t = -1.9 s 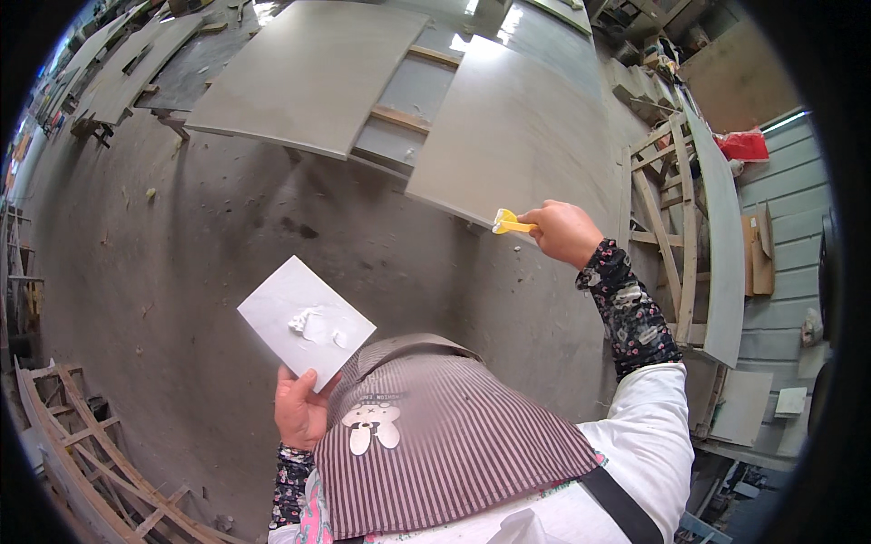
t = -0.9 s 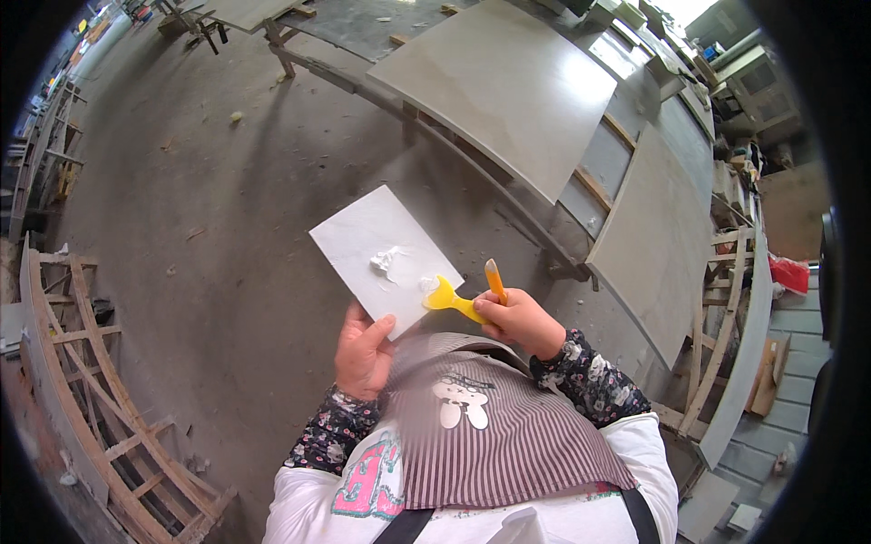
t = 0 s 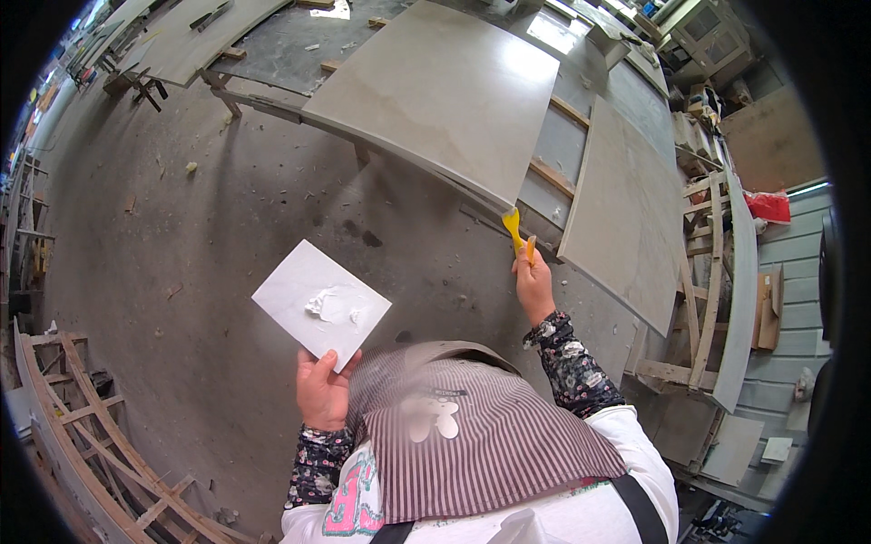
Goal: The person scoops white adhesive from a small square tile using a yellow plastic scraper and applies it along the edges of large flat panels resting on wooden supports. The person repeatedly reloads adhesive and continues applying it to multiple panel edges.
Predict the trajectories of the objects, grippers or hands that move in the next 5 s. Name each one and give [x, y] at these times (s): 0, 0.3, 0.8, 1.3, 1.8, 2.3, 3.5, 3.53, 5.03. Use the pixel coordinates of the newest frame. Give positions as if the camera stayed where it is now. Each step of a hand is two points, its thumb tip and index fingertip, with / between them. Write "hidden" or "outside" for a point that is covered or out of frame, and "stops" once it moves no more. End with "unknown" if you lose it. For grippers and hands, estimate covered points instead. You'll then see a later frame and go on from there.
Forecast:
small white square tile: [321, 305] [317, 303] [307, 314] [287, 357] [273, 341] [304, 270] [307, 288] [307, 287] [361, 257]
yellow plastic scraper: [514, 230] [510, 222] [456, 185] [371, 129] [291, 193] [377, 278] [514, 160] [509, 155] [540, 230]
small orange hand tool: [531, 249] [526, 243] [470, 201] [383, 137] [320, 190] [409, 294] [531, 160] [525, 156] [564, 257]
left hand: [331, 354]/[321, 329] [326, 352]/[315, 328] [322, 362]/[309, 339] [308, 399]/[293, 384] [301, 380]/[288, 366] [326, 315]/[312, 296] [321, 327]/[310, 310] [322, 327]/[311, 310] [358, 332]/[359, 287]
right hand: [521, 249]/[515, 250] [516, 243]/[509, 241] [461, 201]/[456, 202] [371, 143]/[372, 145] [315, 198]/[307, 194] [411, 295]/[390, 280] [535, 169]/[530, 161] [529, 163]/[524, 156] [551, 263]/[551, 235]

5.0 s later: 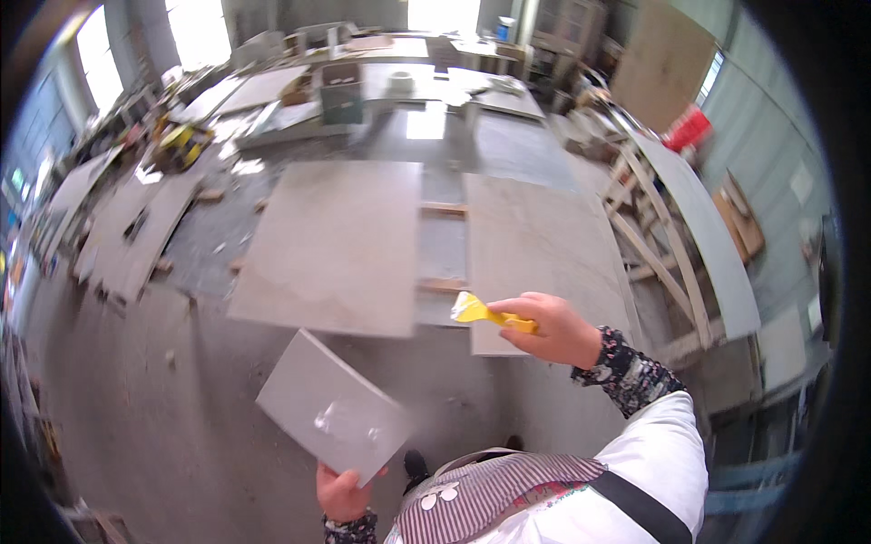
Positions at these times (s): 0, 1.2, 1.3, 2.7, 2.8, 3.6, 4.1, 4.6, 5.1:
small white square tile: [335, 405] [698, 247] [692, 231] [575, 99] [561, 93] [508, 93] stops
yellow plastic scraper: [482, 311] [713, 261] [707, 236] [592, 95] [583, 94] [476, 72] [460, 77] [473, 81] [483, 80]
small orange hand tool: [517, 324] [719, 275] [712, 246] [600, 92] [591, 92] [477, 69] [460, 74] [471, 79] [483, 78]
left hand: [358, 473]/[345, 433] [710, 283]/[701, 266] [705, 264]/[694, 248] [592, 113]/[581, 107] [579, 105]/[566, 100] [528, 92]/[515, 98] stops
right hand: [508, 336]/[494, 310] [719, 275]/[716, 263] [714, 245]/[710, 238] [599, 97]/[598, 101] [589, 96]/[588, 100] [481, 71]/[484, 75] [465, 77]/[468, 79] [476, 81]/[480, 83] [486, 79]/[490, 82]

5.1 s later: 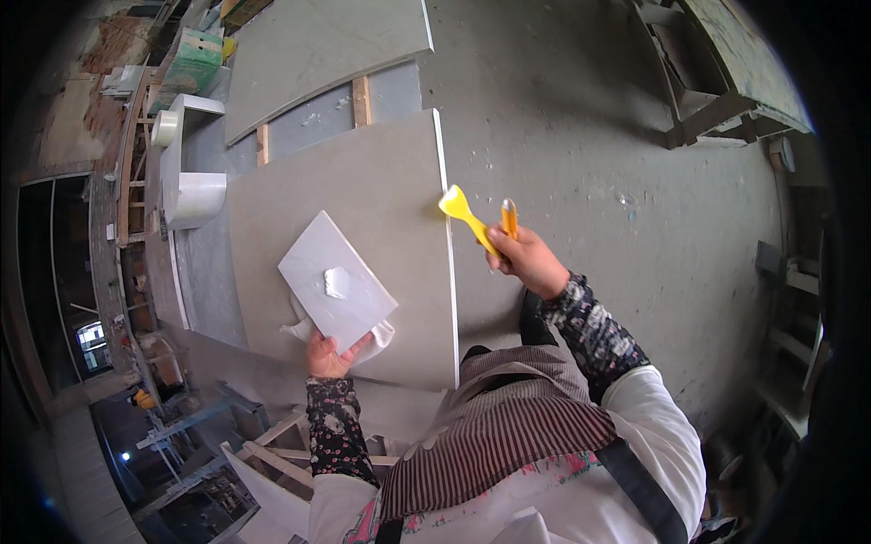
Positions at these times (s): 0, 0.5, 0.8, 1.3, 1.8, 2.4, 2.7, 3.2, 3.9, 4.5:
small white square tile: [336, 280] [342, 276] [341, 273] [342, 271] [344, 270] stops
yellow plastic scraper: [468, 218] [490, 303] [471, 276] [492, 338] [508, 357] [379, 298] [375, 301] [374, 306] [374, 307] [371, 297]
small orange hand tool: [509, 219] [525, 304] [509, 283] [528, 341] [545, 363] [441, 266] [475, 131] [449, 126] [446, 126] [455, 225]
left hand: [331, 340]/[334, 304] [334, 336]/[336, 299] [334, 331]/[334, 294] [334, 326]/[337, 290] [337, 324]/[339, 286] [349, 319]/[346, 282] stops
right hand: [493, 231]/[488, 245] [509, 307]/[508, 317] [491, 293]/[485, 306] [509, 347]/[505, 355] [526, 367]/[521, 369] [433, 290]/[431, 275] [492, 150]/[489, 131] [460, 145]/[455, 128] [455, 142]/[453, 134] [467, 252]/[463, 234]

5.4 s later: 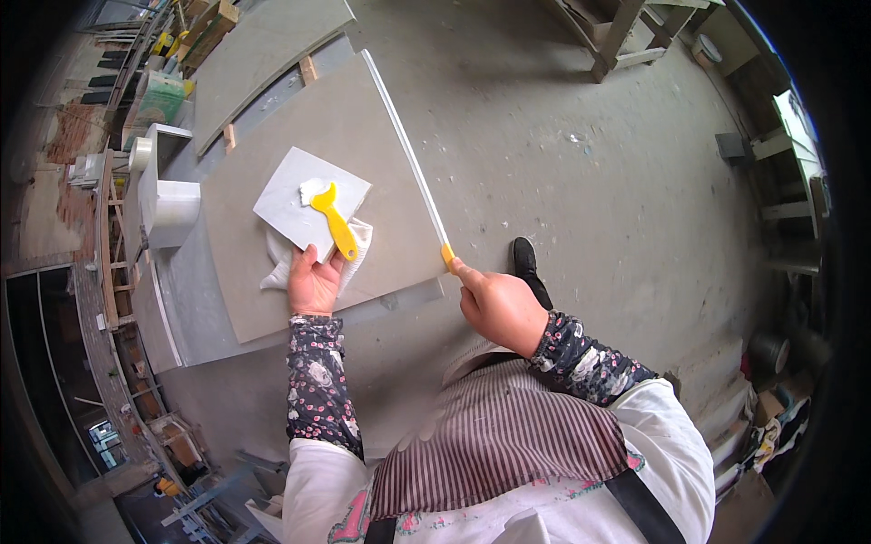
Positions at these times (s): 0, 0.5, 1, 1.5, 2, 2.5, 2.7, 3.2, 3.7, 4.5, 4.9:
small white square tile: [312, 204] [312, 203] [322, 192] [335, 186] [311, 202] [313, 212] [313, 214] [311, 226] [314, 239] [316, 215] [314, 207]
yellow plastic scraper: [335, 219] [336, 218] [349, 211] [388, 207] [498, 247] [479, 282] [473, 273] [433, 179] [389, 86] [345, 200] [394, 169]
small orange hand tool: [449, 258] [483, 298] [363, 232] [405, 207] [529, 246] [511, 288] [505, 276] [462, 176] [414, 78] [359, 176] [405, 140]
left hand: [312, 246]/[308, 219] [315, 246]/[309, 219] [351, 240]/[348, 211] [357, 222]/[344, 193] [324, 248]/[315, 220] [314, 258]/[307, 233] [312, 261]/[307, 236] [280, 266]/[305, 245] [279, 274]/[308, 255] [300, 252]/[317, 234] [300, 242]/[315, 223]
right hand: [471, 292]/[459, 262] [503, 320]/[486, 291] [356, 253]/[353, 203] [408, 214]/[401, 200] [520, 262]/[504, 247] [506, 299]/[486, 281] [502, 288]/[481, 272] [460, 186]/[444, 182] [412, 86]/[402, 91] [363, 188]/[375, 199] [414, 160]/[425, 169]

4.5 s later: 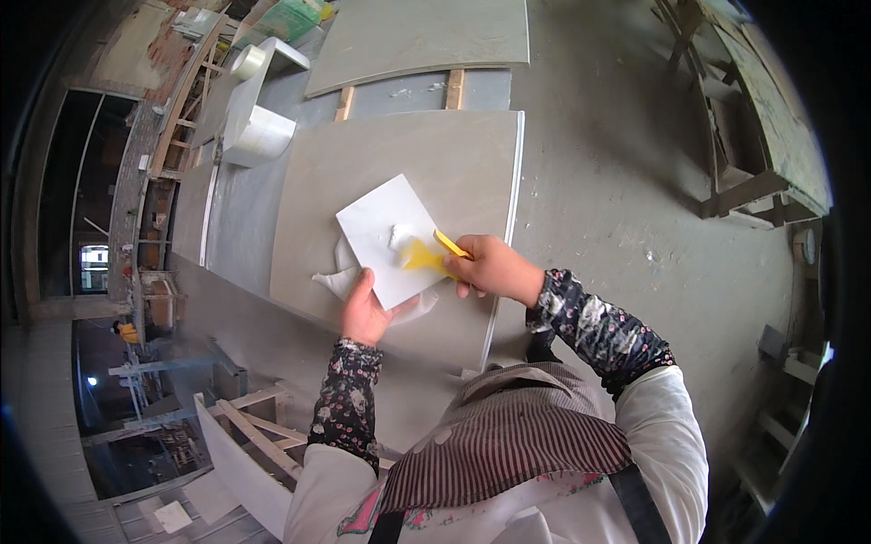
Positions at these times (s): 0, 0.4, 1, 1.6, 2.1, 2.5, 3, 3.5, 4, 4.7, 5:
small white square tile: [395, 239] [397, 233] [400, 231] [402, 233] [400, 237] [399, 238] [397, 240] [387, 238] [452, 107] [477, 55] [466, 47]
yellow plastic scraper: [427, 260] [484, 263] [492, 375] [501, 326] [515, 227] [523, 161] [518, 74] [544, 156] [539, 105] [516, 36] [529, 31]
small orange hand tool: [450, 245] [507, 246] [486, 402] [493, 339] [517, 224] [524, 150] [519, 66] [591, 166] [589, 120] [536, 16] [543, 12]
left hand: [365, 268]/[387, 254] [369, 260]/[391, 245] [377, 249]/[397, 236] [378, 252]/[400, 238] [378, 259]/[397, 245] [370, 262]/[391, 246] [365, 268]/[385, 250] [365, 280]/[373, 261] [459, 154]/[455, 135] [506, 86]/[496, 79] [489, 73]/[483, 66]
right hand: [449, 263]/[454, 271] [504, 272]/[509, 276] [497, 414]/[500, 387] [504, 356]/[514, 353] [527, 247]/[542, 244] [536, 170]/[550, 168] [525, 83]/[537, 78] [582, 188]/[565, 164] [590, 132]/[553, 100] [536, 26]/[551, 35] [546, 18]/[559, 26]

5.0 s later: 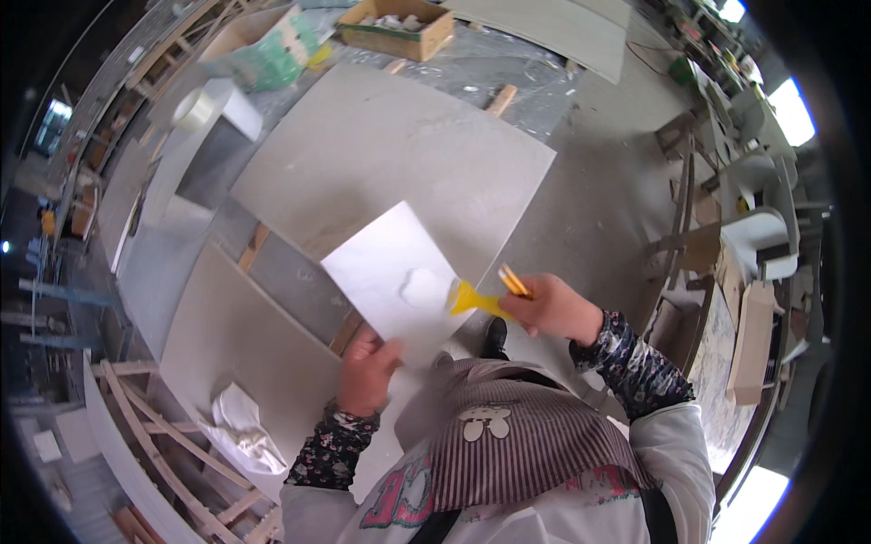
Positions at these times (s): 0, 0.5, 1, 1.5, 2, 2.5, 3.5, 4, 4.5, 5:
small white square tile: [397, 279] [367, 226] [363, 228] [365, 226] [370, 221] [373, 217] [379, 213] [378, 216] stops
yellow plastic scraper: [478, 302] [547, 193] [534, 182] [509, 270] [483, 269] [459, 300] [425, 246] [400, 257] [394, 259] [393, 261]
small orange hand tool: [514, 283] [564, 215] [549, 203] [534, 282] [502, 287] [478, 314] [451, 246] [559, 186] [547, 161] [542, 162]
left hand: [395, 339]/[400, 317] [356, 261]/[358, 245] [342, 258]/[356, 249] [342, 254]/[359, 246] [348, 249]/[365, 241] [354, 244]/[367, 235] [355, 235]/[376, 227] [353, 237]/[376, 229] [349, 238]/[370, 233] [348, 239]/[370, 234]
right hand: [509, 300]/[516, 311] [553, 215]/[542, 222] [538, 203]/[528, 211] [525, 278]/[517, 288] [494, 287]/[485, 298] [470, 315]/[460, 324] [441, 260]/[439, 251] [557, 201]/[561, 195] [546, 173]/[546, 162] [539, 174]/[537, 176]

